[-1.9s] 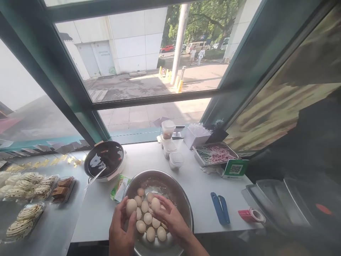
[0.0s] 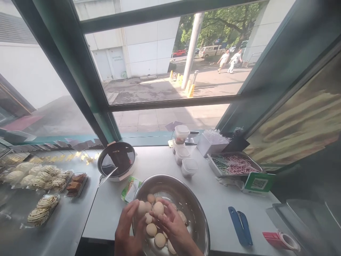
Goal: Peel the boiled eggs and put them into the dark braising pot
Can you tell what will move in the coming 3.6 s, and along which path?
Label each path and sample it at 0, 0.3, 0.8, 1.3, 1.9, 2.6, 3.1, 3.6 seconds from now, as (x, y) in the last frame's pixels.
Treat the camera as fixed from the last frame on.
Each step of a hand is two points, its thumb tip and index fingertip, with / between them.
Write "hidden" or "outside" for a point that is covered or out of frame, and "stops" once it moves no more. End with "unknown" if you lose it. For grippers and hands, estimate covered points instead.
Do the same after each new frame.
pale cream egg: (141, 209) (127, 215) (112, 215) (127, 220) (146, 205) (161, 206) (156, 209) (154, 207)
beige egg: (158, 209) (135, 175) (121, 164) stops
light brown egg: (151, 198) hidden hidden hidden (168, 201) (171, 209) (165, 208) (162, 207)
left hand: (141, 216)/(141, 204) (127, 218)/(123, 207) (107, 219)/(113, 204) (131, 219)/(131, 212) (150, 206)/(142, 196) (160, 211)/(157, 196) (154, 213)/(150, 199) (151, 213)/(149, 197)
right hand: (160, 213)/(159, 201) (133, 178)/(136, 169) (118, 164)/(121, 161) (152, 199)/(147, 196) (171, 206)/(168, 194) (174, 216)/(167, 199) (170, 217)/(164, 199) (170, 214)/(162, 197)

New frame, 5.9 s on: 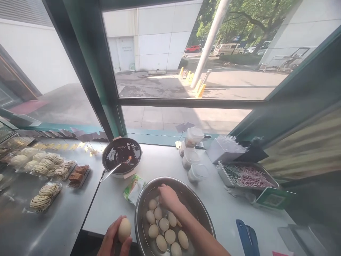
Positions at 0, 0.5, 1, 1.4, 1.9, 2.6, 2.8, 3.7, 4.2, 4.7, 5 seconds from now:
pale cream egg: hidden (159, 219) (166, 214) (163, 212) (158, 217) (154, 213) (153, 210) (112, 215) (103, 219) (131, 214) (147, 211)
tan egg: hidden (169, 207) (173, 218) (172, 219) (170, 219) (167, 217) (164, 217) (139, 172) (130, 157) (131, 160) (131, 160)
right hand: (159, 193)/(157, 195) (173, 210)/(170, 202) (188, 225)/(178, 208) (186, 234)/(176, 210) (182, 233)/(172, 210) (180, 230)/(170, 208) (178, 230)/(167, 207) (134, 176)/(138, 169) (129, 159)/(130, 158) (152, 209)/(149, 202) (169, 204)/(166, 206)

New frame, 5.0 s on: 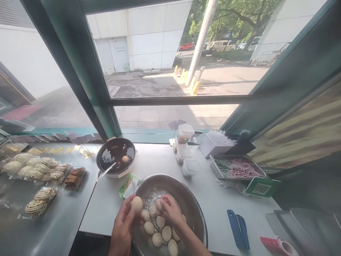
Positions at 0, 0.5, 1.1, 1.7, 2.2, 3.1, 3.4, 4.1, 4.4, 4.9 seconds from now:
pale cream egg: (136, 206) (152, 207) (151, 207) (146, 207) (137, 210) (102, 222) (93, 228) (133, 215) (139, 208) (146, 204)
tan egg: (159, 204) (165, 213) (164, 214) (157, 210) (149, 212) (120, 158) (119, 159) (125, 160) stops
beige egg: hidden hidden hidden hidden hidden hidden hidden (158, 199) (160, 206) (159, 211)
left hand: (132, 206)/(134, 196) (156, 214)/(152, 198) (151, 215)/(150, 199) (145, 215)/(144, 200) (135, 216)/(135, 202) (102, 225)/(101, 214) (94, 230)/(92, 221) (133, 219)/(131, 206) (144, 214)/(140, 202) (149, 213)/(148, 199)
right hand: (160, 198)/(157, 200) (170, 216)/(163, 203) (171, 221)/(163, 203) (163, 218)/(156, 199) (156, 217)/(150, 201) (122, 154)/(124, 151) (123, 154)/(124, 152) (156, 202)/(154, 194) (160, 209)/(159, 199) (166, 216)/(159, 201)

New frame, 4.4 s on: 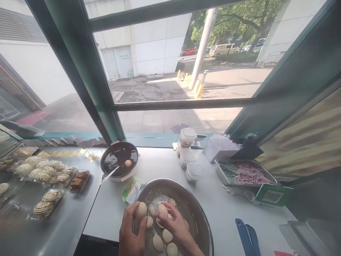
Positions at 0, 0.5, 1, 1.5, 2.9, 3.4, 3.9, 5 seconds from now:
pale cream egg: (141, 210) (147, 207) (148, 217) (151, 218) (116, 227) hidden hidden (150, 208)
beige egg: (163, 210) (159, 213) (158, 216) (157, 218) (142, 191) (127, 163) stops
cream egg: hidden hidden hidden hidden hidden hidden (154, 205) (164, 216)
left hand: (145, 217)/(142, 205) (150, 216)/(149, 202) (150, 225)/(148, 212) (150, 227)/(150, 213) (118, 229)/(116, 219) unknown
right hand: (161, 213)/(162, 203) (167, 219)/(161, 205) (166, 225)/(160, 208) (163, 230)/(156, 211) (137, 194)/(139, 184) (126, 158)/(128, 157) (151, 212)/(149, 203) (168, 227)/(165, 207)

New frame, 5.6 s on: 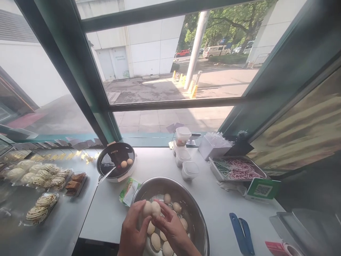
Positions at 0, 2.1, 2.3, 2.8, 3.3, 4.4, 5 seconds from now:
pale cream egg: (147, 209) hidden (135, 212) (157, 210) (150, 204) (149, 211) (142, 204)
cream egg: (156, 208) (118, 157) stops
light tan egg: (167, 198) (163, 198) (161, 198) (164, 207) (162, 209) (157, 210) (155, 212)
right hand: (158, 215)/(155, 199) (163, 199)/(160, 194) (160, 202)/(158, 194) (169, 216)/(164, 198) (167, 217)/(161, 199) (160, 217)/(157, 200) (159, 217)/(154, 201)

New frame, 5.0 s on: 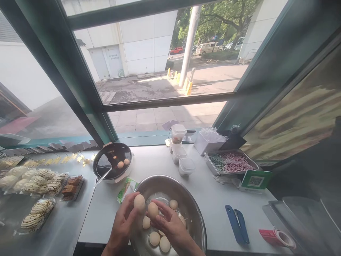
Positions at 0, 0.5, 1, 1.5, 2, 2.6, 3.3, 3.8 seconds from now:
pale cream egg: (139, 203) (142, 209) (117, 185) (108, 163) (108, 166) stops
light tan egg: (153, 210) (152, 207) (156, 208) (172, 215) (147, 215) (150, 210) (153, 215) (144, 209)
off-white egg: (154, 206) (154, 206) (154, 206) (154, 206) (156, 202) (158, 217) (163, 215) (157, 212)
left hand: (139, 206)/(141, 194) (141, 210)/(143, 199) (121, 184)/(117, 178) (116, 169)/(116, 163) (149, 219)/(151, 209) (151, 212)/(149, 203) (152, 218)/(149, 207) (145, 215)/(141, 203)
right hand: (156, 215)/(151, 200) (156, 212)/(151, 197) (162, 213)/(157, 199) (171, 215)/(173, 213) (155, 210)/(154, 199) (162, 216)/(158, 208) (164, 219)/(160, 204) (163, 213)/(157, 203)

